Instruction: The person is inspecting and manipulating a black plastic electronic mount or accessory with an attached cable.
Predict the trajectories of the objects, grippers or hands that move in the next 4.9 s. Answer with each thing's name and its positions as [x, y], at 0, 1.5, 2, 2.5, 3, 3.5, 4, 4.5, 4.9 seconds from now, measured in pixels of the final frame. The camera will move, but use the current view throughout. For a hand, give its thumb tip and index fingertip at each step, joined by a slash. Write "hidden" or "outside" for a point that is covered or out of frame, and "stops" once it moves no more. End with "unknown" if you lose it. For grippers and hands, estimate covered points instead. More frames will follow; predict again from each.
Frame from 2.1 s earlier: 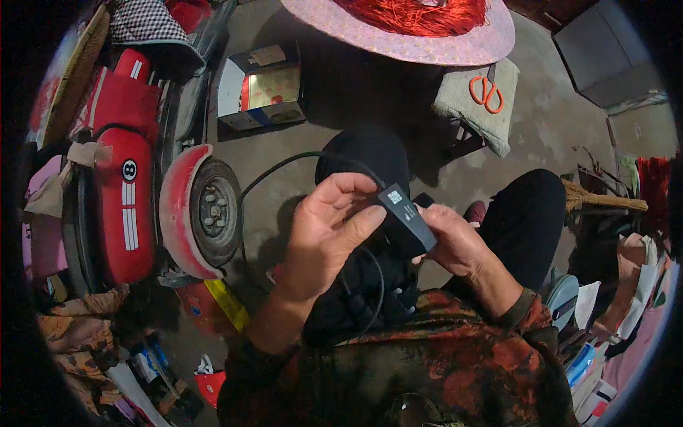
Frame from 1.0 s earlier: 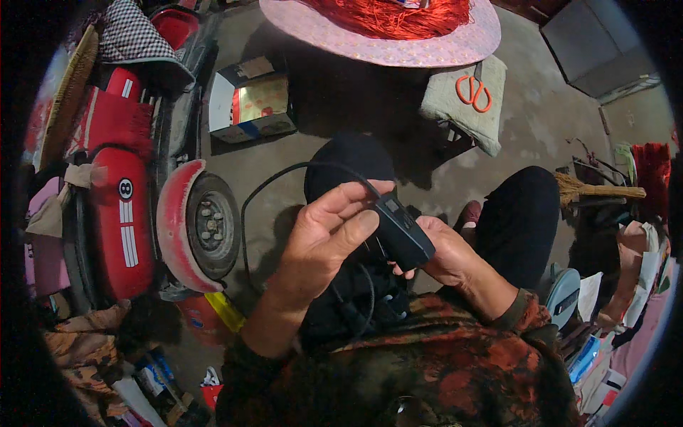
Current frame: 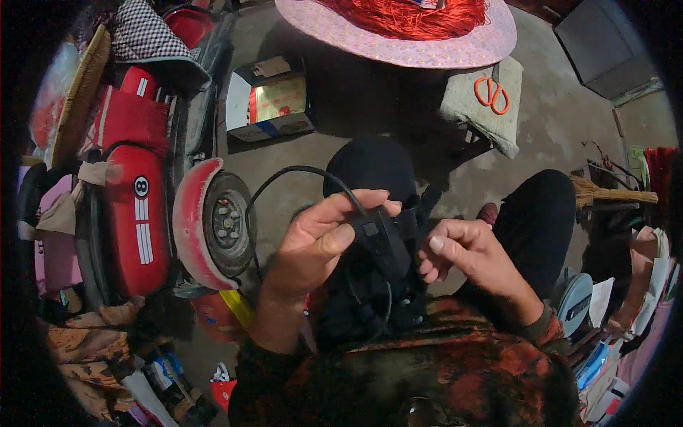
black wrist camera with strap and cable: [383, 241] [415, 223] [411, 224] [415, 227] [415, 225] [414, 225] [411, 223] stops
left hand: [352, 229]/[379, 192] [370, 200]/[391, 181] [384, 243]/[386, 205] [390, 250]/[385, 204] [395, 262]/[385, 203] [394, 261]/[381, 199] [394, 260]/[374, 194] stops
right hand: [434, 239]/[427, 258] [433, 237]/[417, 220] [433, 233]/[408, 221] [435, 233]/[409, 219] [433, 236]/[411, 217] [434, 235]/[410, 216] [434, 229]/[405, 218] [433, 229]/[406, 219] [431, 233]/[411, 215]

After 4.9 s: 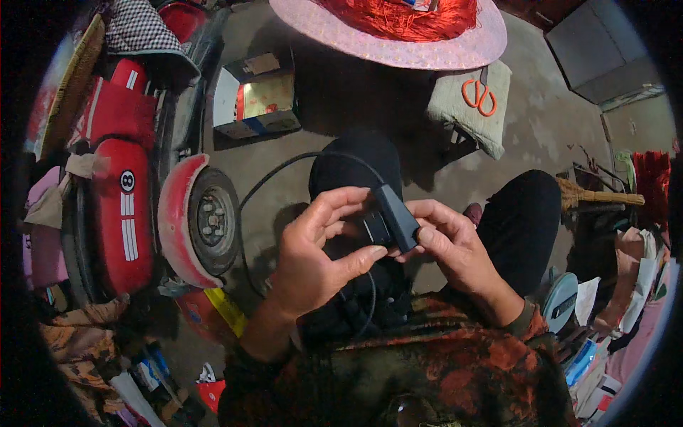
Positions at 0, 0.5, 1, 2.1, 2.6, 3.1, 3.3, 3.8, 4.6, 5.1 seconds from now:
black wrist camera with strap and cable: [396, 218] [399, 225] [411, 223] [304, 217] [324, 232] [293, 240] [326, 253] [370, 336] stops
black wrist camera with strap and cable: [391, 311] [391, 311] [391, 311] [391, 311] [388, 324] [421, 286] [426, 288] [407, 310] [341, 285] [345, 239]
left hand: [381, 253]/[364, 192] [383, 258]/[366, 198] [383, 252]/[365, 194] [272, 191]/[306, 182] [290, 201]/[321, 193] [267, 206]/[295, 206] [302, 218]/[326, 214] [381, 327]/[374, 308] [306, 240]/[348, 241] [316, 260]/[332, 191]
right hand: [419, 229]/[398, 211] [422, 236]/[400, 215] [434, 226]/[405, 207] [413, 323]/[391, 284] [399, 326]/[373, 297] [438, 289]/[433, 261] [440, 299]/[440, 266] [433, 316]/[425, 285] [397, 274]/[370, 264] [419, 211]/[406, 186]

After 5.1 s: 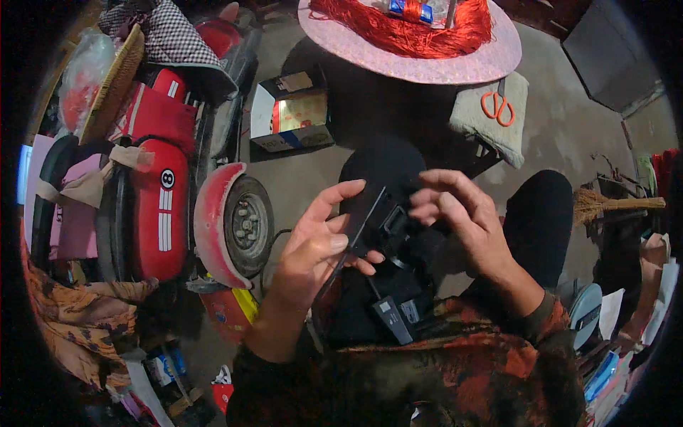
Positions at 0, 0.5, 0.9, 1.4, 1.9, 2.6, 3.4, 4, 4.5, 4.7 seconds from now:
black wrist camera with strap and cable: [368, 219] [376, 212] [387, 215] [420, 239] [418, 253] [367, 282] [320, 263] [311, 255] [315, 252] [316, 253]
left hand: [342, 239]/[360, 185] [351, 244]/[362, 190] [364, 251]/[365, 191] [401, 275]/[400, 213] [385, 284]/[406, 230] [319, 275]/[347, 246] [321, 275]/[308, 234] [308, 259]/[314, 224] [307, 258]/[324, 218] [311, 259]/[322, 225]
right hand: [435, 202]/[425, 182] [412, 227]/[398, 214] [407, 226]/[396, 210] [405, 208]/[391, 189] [417, 215]/[393, 199] [391, 243]/[366, 230] [356, 229]/[343, 220] [370, 234]/[353, 222] [376, 255]/[361, 232] [374, 255]/[363, 217]

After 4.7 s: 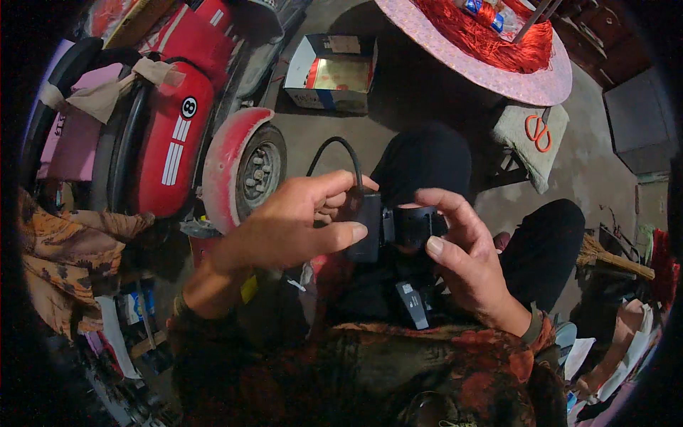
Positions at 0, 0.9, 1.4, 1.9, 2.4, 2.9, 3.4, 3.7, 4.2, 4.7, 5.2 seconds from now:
black wrist camera with strap and cable: [365, 226] [364, 237] [366, 234] [418, 211] [429, 215] [439, 229] [443, 227] [442, 229] [422, 244] [407, 254] [411, 263]
left hand: [359, 232]/[371, 196] [353, 241]/[371, 197] [356, 238]/[375, 197] [390, 199]/[396, 187] [411, 192]/[408, 188] [411, 197]/[419, 198] [422, 211]/[420, 205] [426, 208]/[423, 206] [416, 213]/[412, 214] [415, 214]/[406, 223] [426, 235]/[410, 230]
right hand: [431, 242]/[418, 199] [423, 247]/[414, 195] [421, 261]/[423, 190] [448, 217]/[405, 196] [434, 232]/[395, 222] [439, 221]/[391, 218] [434, 216]/[383, 234] [428, 220]/[380, 218] [399, 240]/[373, 219] [396, 248]/[374, 226] [390, 246]/[372, 221]

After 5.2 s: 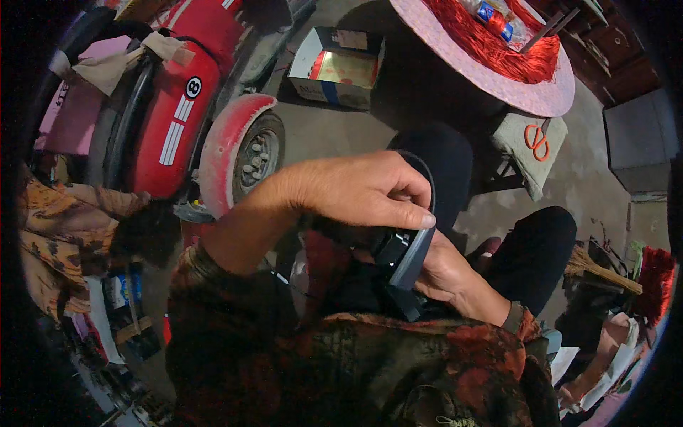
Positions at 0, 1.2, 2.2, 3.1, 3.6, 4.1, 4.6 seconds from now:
black wrist camera with strap and cable: [412, 256] [471, 211] [469, 197] [474, 194] stops
left hand: [431, 228]/[414, 223] [481, 182]/[469, 181] [474, 166]/[463, 174] [471, 170]/[465, 169] [463, 171]/[452, 174] [465, 194]/[459, 163] [455, 210]/[456, 154]
right hand: [392, 238]/[375, 213] [464, 250]/[450, 217] [479, 215]/[458, 208] [488, 213]/[462, 207] [498, 208]/[464, 206] [495, 207]/[473, 197] [484, 221]/[485, 182]

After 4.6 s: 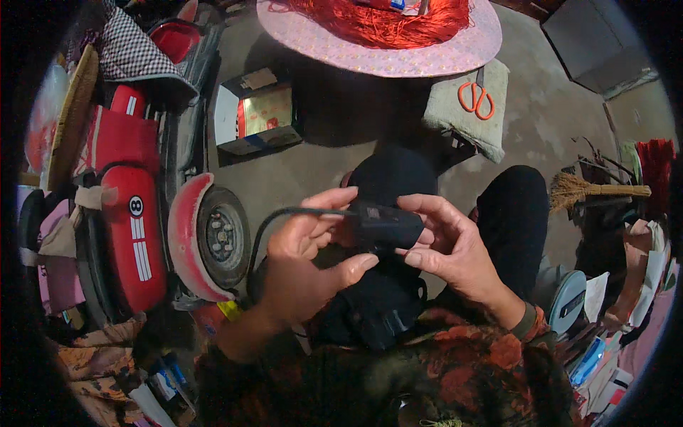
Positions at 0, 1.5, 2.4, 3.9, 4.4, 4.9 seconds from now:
black wrist camera with strap and cable: [387, 226] [408, 243] [416, 244] [408, 247] [406, 253] [397, 240]
left hand: [370, 257]/[352, 197] [385, 288]/[398, 279] [399, 326]/[391, 284] outside/[401, 388] [366, 254]/[350, 210] [363, 239]/[356, 212]
right hand: [409, 256]/[405, 203] [423, 228]/[411, 218] [422, 235]/[416, 213] [410, 240]/[411, 220] [406, 251]/[413, 220] [409, 255]/[409, 209]

